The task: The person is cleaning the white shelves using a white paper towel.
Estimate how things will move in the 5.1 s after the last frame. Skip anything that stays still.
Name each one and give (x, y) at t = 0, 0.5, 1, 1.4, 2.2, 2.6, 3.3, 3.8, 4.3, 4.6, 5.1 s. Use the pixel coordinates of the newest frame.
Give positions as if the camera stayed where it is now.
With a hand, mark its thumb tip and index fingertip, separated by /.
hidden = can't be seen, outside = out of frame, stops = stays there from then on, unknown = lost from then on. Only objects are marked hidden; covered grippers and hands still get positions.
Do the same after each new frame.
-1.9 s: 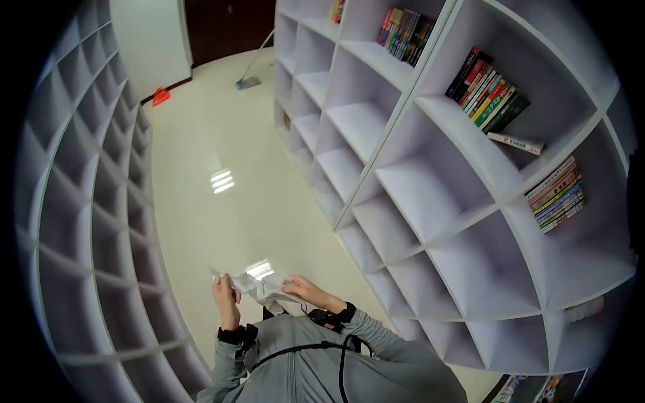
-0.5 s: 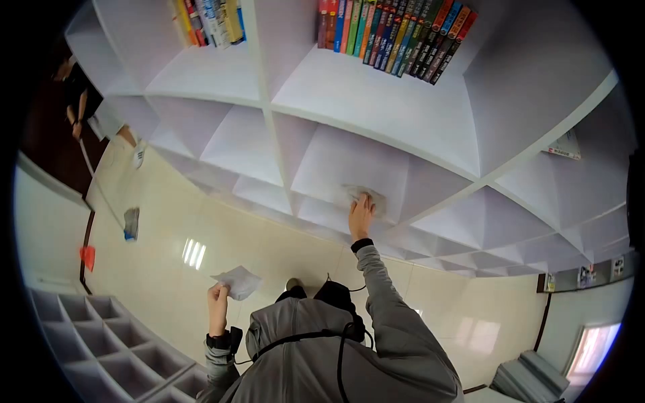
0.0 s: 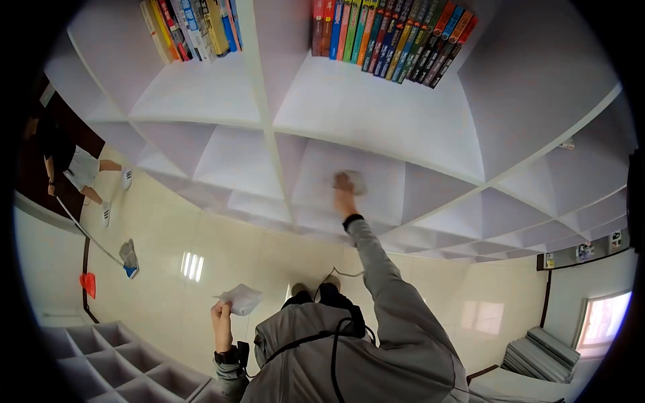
crumpled dirty paper towel: (353, 182) (373, 200) (335, 193) (365, 202) (449, 215) (512, 185) (453, 189) (383, 150) (271, 134) (253, 134) (225, 125)
clean white paper towel: (240, 299) (250, 290) (259, 306) (267, 304) (320, 279) (309, 283) (290, 278) (233, 292) (173, 305) (163, 287) (136, 232)
left hand: (227, 298)/(232, 307) (238, 292)/(241, 302) (245, 308)/(252, 309) (249, 304)/(255, 302) (302, 276)/(307, 274) (291, 281)/(296, 280) (271, 275)/(278, 274) (216, 292)/(222, 292) (162, 303)/(166, 300) (152, 284)/(155, 283) (128, 230)/(131, 233)
right hand: (335, 188)/(337, 173) (363, 208)/(365, 197) (327, 202)/(326, 186) (357, 210)/(355, 197) (452, 214)/(460, 210) (518, 178)/(524, 185) (449, 190)/(455, 192) (380, 153)/(387, 148) (278, 129)/(280, 122) (257, 133)/(258, 130) (229, 127)/(227, 121)

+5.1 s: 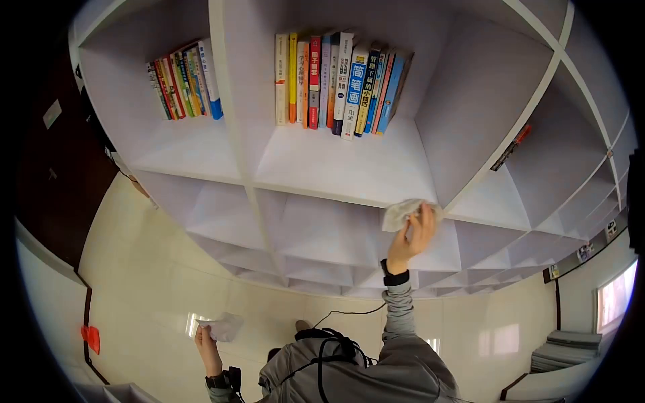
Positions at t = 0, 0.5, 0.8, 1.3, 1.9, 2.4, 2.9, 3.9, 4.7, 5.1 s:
crumpled dirty paper towel: (405, 214) (274, 190) (337, 192) (273, 185) (337, 204) (318, 244) (333, 248) (295, 234) (371, 344) (398, 376)
clean white paper towel: (222, 326) (203, 301) (188, 302) (176, 316) (165, 324) (174, 324) (211, 314) (246, 359) (262, 386) (295, 399)
left hand: (207, 323)/(212, 327) (198, 307)/(194, 297) (178, 297)/(181, 294) (165, 312)/(172, 313) (155, 319)/(166, 316) (162, 320)/(172, 316) (204, 313)/(208, 307) (234, 364)/(241, 358) (257, 388)/(255, 380) (283, 393)/(288, 386)
right hand: (408, 215)/(411, 210) (294, 199)/(286, 179) (350, 200)/(343, 182) (286, 189)/(285, 173) (342, 210)/(345, 200) (314, 244)/(319, 238) (327, 253)/(330, 242) (293, 242)/(288, 231) (377, 336)/(370, 334) (406, 371)/(403, 367)

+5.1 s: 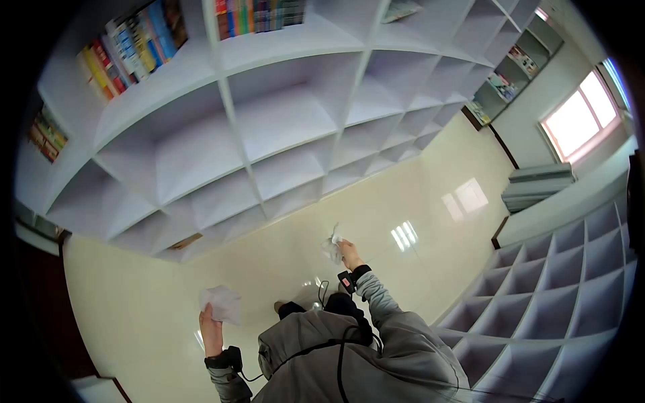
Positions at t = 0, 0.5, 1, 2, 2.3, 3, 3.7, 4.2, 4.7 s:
crumpled dirty paper towel: (334, 246) (404, 236) (388, 214) (258, 215) (234, 181) (201, 189) (200, 204) (211, 193) (248, 178)
clean white paper towel: (222, 303) (298, 268) (295, 300) (193, 297) (176, 269) (180, 244) (185, 254) (193, 258) (197, 253)
left hand: (204, 299)/(208, 292) (282, 265)/(287, 260) (278, 301)/(282, 294) (177, 299)/(185, 294) (164, 274)/(171, 272) (170, 250)/(174, 248) (177, 258)/(180, 255) (183, 262)/(187, 257) (187, 257)/(190, 252)
right hand: (337, 236)/(333, 234) (410, 232)/(406, 229) (393, 209)/(388, 208) (257, 205)/(256, 209) (234, 181)/(236, 180) (198, 201)/(194, 195) (198, 218)/(195, 209) (206, 209)/(206, 197) (244, 188)/(246, 178)

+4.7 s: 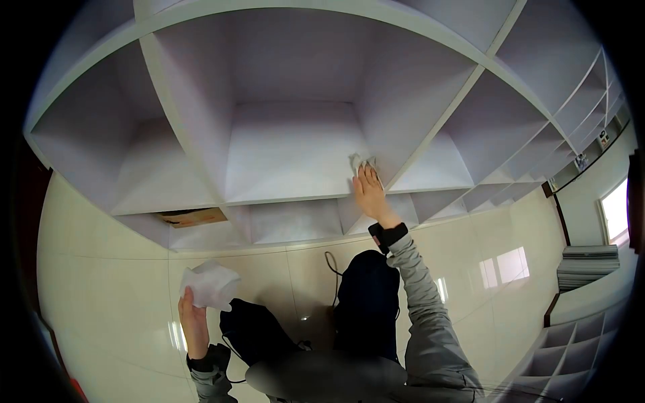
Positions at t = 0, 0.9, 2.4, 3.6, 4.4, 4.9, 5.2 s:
crumpled dirty paper towel: (363, 164) (266, 173) (272, 101) (304, 120) (255, 169) (353, 126) (345, 104)
clean white paper towel: (211, 285) (209, 289) (181, 319) (191, 317) (199, 324) (207, 311) (200, 321)
left hand: (185, 288)/(194, 276) (182, 293)/(194, 282) (159, 331)/(168, 317) (170, 326)/(180, 312) (174, 331)/(183, 318) (179, 318)/(190, 306) (177, 331)/(185, 318)
right hand: (351, 179)/(358, 162) (246, 195)/(250, 174) (269, 102)/(274, 101) (290, 130)/(296, 117) (247, 194)/(245, 174) (336, 131)/(350, 123) (331, 106)/(341, 104)

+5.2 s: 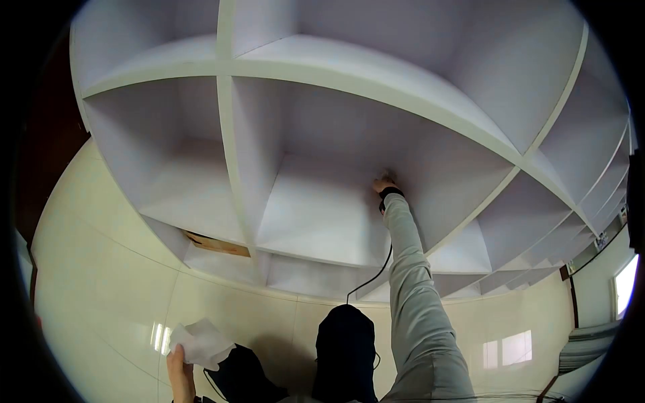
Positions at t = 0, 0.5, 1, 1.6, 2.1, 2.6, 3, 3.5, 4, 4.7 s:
crumpled dirty paper towel: (386, 176) (388, 194) (388, 206) (337, 208) (392, 219) (315, 170) (282, 215) (266, 253) (311, 224) (318, 221)
clean white paper towel: (202, 344) (206, 346) (203, 342) (193, 346) (204, 343) (184, 355) (194, 347) (189, 352) (182, 358) (190, 361)
left hand: (176, 344)/(187, 335) (179, 347)/(189, 338) (176, 341)/(187, 332) (164, 347)/(178, 341) (173, 341)/(186, 332) (158, 357)/(168, 347) (165, 346)/(178, 339) (161, 351)/(174, 341) (155, 359)/(168, 350) (163, 363)/(175, 353)
right hand: (373, 176)/(382, 175) (370, 193)/(385, 187) (369, 212)/(382, 205) (321, 217)/(325, 203) (374, 227)/(385, 216) (303, 172)/(311, 167) (271, 239)/(266, 219) (279, 265)/(263, 254) (322, 216)/(309, 213) (300, 236)/(311, 216)

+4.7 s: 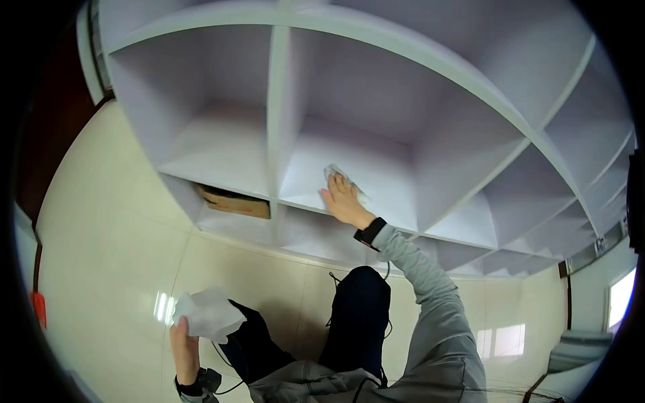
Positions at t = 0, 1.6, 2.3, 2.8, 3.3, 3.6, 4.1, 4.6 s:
crumpled dirty paper towel: (342, 178) (409, 175) (405, 166) (322, 133) (316, 191) (388, 177) (309, 186) (405, 202)
clean white paper towel: (210, 314) (217, 302) (228, 302) (203, 313) (218, 292) (231, 295) (231, 282) (284, 284)
left hand: (180, 317)/(193, 306) (185, 302)/(198, 293) (196, 299)/(210, 293) (176, 317)/(187, 307) (191, 290)/(211, 291) (202, 289)/(217, 288) (202, 273)/(215, 271) (260, 272)/(268, 268)
right hand: (324, 191)/(334, 174) (392, 175)/(406, 172) (396, 168)/(401, 166) (319, 132)/(321, 128) (325, 211)/(317, 193) (384, 183)/(384, 175) (310, 200)/(309, 186) (394, 213)/(396, 206)

